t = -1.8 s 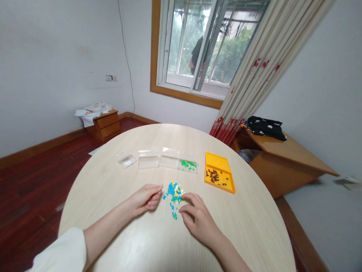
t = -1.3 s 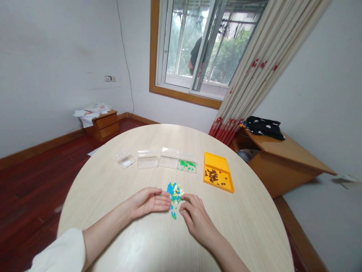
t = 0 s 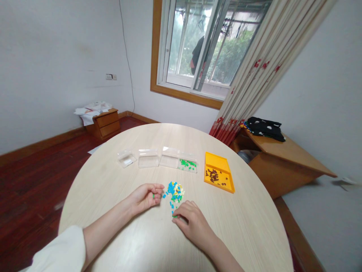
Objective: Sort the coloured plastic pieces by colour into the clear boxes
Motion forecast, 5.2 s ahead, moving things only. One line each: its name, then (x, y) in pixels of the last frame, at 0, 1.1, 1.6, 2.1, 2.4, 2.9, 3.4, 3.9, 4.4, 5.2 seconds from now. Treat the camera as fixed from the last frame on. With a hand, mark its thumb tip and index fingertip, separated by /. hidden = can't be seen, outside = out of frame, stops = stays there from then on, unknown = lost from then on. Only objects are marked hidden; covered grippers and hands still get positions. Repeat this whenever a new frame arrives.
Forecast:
bunch of green plastic pieces: (154, 196) (160, 206) (158, 202) (157, 199) (156, 197) (163, 204) (162, 202) (161, 200) (162, 202) (156, 198)
left hand: (158, 194)/(161, 187) (166, 189)/(175, 203) (163, 188)/(153, 194) (160, 185)/(149, 192) (160, 185)/(162, 191) (164, 186)/(176, 201) (160, 186)/(153, 192) (163, 183)/(174, 197) (164, 183)/(175, 199) (162, 186)/(159, 192)
right hand: (174, 219)/(173, 219) (183, 205)/(179, 206) (186, 200)/(179, 196) (185, 201)/(179, 196) (183, 202)/(182, 203) (181, 206)/(175, 199) (180, 205)/(176, 204) (184, 203)/(181, 207) (184, 200)/(180, 200) (178, 208)/(175, 210)

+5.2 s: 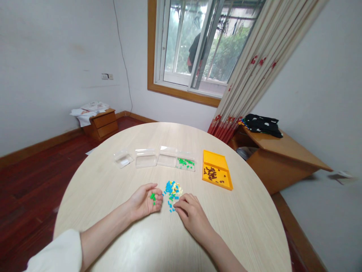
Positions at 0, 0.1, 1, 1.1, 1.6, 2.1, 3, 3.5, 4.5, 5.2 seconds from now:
bunch of green plastic pieces: (153, 198) (154, 198) (154, 199) (155, 200) (157, 203) (158, 203) (159, 204) (156, 200) (151, 193) (156, 199)
left hand: (159, 185)/(156, 192) (160, 185)/(160, 192) (159, 185)/(166, 195) (159, 184)/(169, 196) (162, 186)/(169, 198) (157, 185)/(149, 192) (163, 186)/(174, 201) (156, 183)/(147, 191) (165, 194)/(163, 201) (166, 195)/(164, 202)
right hand: (176, 207)/(173, 209) (176, 207)/(173, 210) (179, 206)/(176, 211) (180, 205)/(177, 210) (178, 202)/(173, 201) (175, 206)/(167, 204) (179, 202)/(174, 203) (176, 203)/(169, 199) (175, 205)/(170, 204) (175, 205)/(173, 207)

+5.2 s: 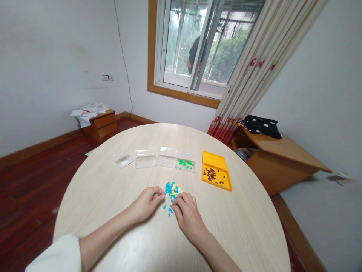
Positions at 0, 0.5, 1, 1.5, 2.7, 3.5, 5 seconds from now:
left hand: (165, 196)/(164, 202) (166, 195)/(171, 203) (160, 189)/(153, 196) (160, 189)/(152, 195) (161, 188)/(151, 197) (161, 189)/(167, 197) (158, 187)/(150, 195)
right hand: (174, 206)/(173, 208) (179, 202)/(175, 203) (178, 202)/(171, 198) (182, 199)/(177, 200) (180, 200)/(173, 196) (179, 200)/(177, 204) (181, 202)/(176, 202)

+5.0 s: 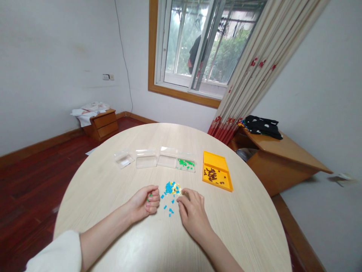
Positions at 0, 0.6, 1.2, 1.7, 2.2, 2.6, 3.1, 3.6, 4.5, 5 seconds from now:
bunch of green plastic pieces: (150, 196) (159, 206) (151, 196) (150, 197) (150, 196) (150, 197) (149, 196) (150, 196) (159, 208) (146, 196)
left hand: (158, 187)/(151, 195) (164, 190)/(173, 202) (159, 187)/(153, 195) (159, 187)/(152, 194) (159, 187)/(152, 194) (159, 187)/(152, 195) (158, 186)/(151, 194) (158, 186)/(150, 194) (165, 193)/(170, 206) (156, 184)/(148, 192)
right hand: (181, 202)/(176, 202) (175, 207)/(169, 204) (168, 208)/(166, 192) (167, 208)/(167, 192) (168, 205)/(170, 189) (162, 209)/(165, 190) (174, 200)/(168, 197) (189, 209)/(176, 203) (171, 206)/(166, 204) (155, 240)/(154, 239)

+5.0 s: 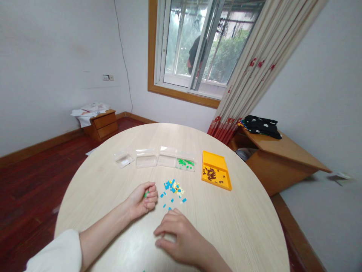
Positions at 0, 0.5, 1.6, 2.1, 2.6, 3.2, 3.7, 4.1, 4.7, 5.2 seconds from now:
bunch of green plastic pieces: (146, 195) (147, 195) (173, 164) (186, 162) stops
left hand: (156, 184)/(148, 191) (156, 184)/(148, 191) (172, 157)/(179, 158) (179, 145)/(182, 147) (176, 150)/(180, 151) (162, 170)/(155, 176) (165, 188)/(173, 187) (161, 187)/(166, 189) (157, 188)/(163, 190) (156, 189)/(160, 192)
right hand: (155, 238)/(154, 238) (139, 270)/(148, 269) (193, 191)/(186, 187) (191, 192)/(183, 188) (191, 193)/(183, 190) (186, 197)/(181, 192) (182, 190)/(174, 183) (183, 189)/(174, 184) (183, 190)/(174, 188) (187, 190)/(179, 190)

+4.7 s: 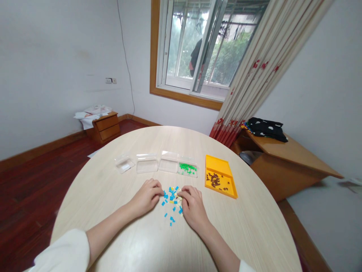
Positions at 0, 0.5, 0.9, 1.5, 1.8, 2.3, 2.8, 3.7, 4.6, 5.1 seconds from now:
bunch of yellow plastic pieces: hidden hidden hidden hidden hidden hidden hidden (157, 203) (151, 204) (149, 201)
left hand: (158, 195)/(165, 198) (157, 196)/(161, 199) (161, 195)/(161, 199) (162, 186)/(159, 189) (156, 194)/(159, 188) (162, 197)/(169, 193) (158, 189)/(165, 191) (163, 202)/(169, 195) (160, 187)/(171, 197) (159, 190)/(155, 195)
right hand: (185, 198)/(176, 195) (190, 197)/(181, 197) (192, 198)/(184, 201) (187, 202)/(177, 201) (186, 200)/(179, 201) (184, 199)/(182, 203) (187, 198)/(186, 202) (188, 193)/(181, 192) (184, 193)/(181, 196) (184, 191)/(178, 189)

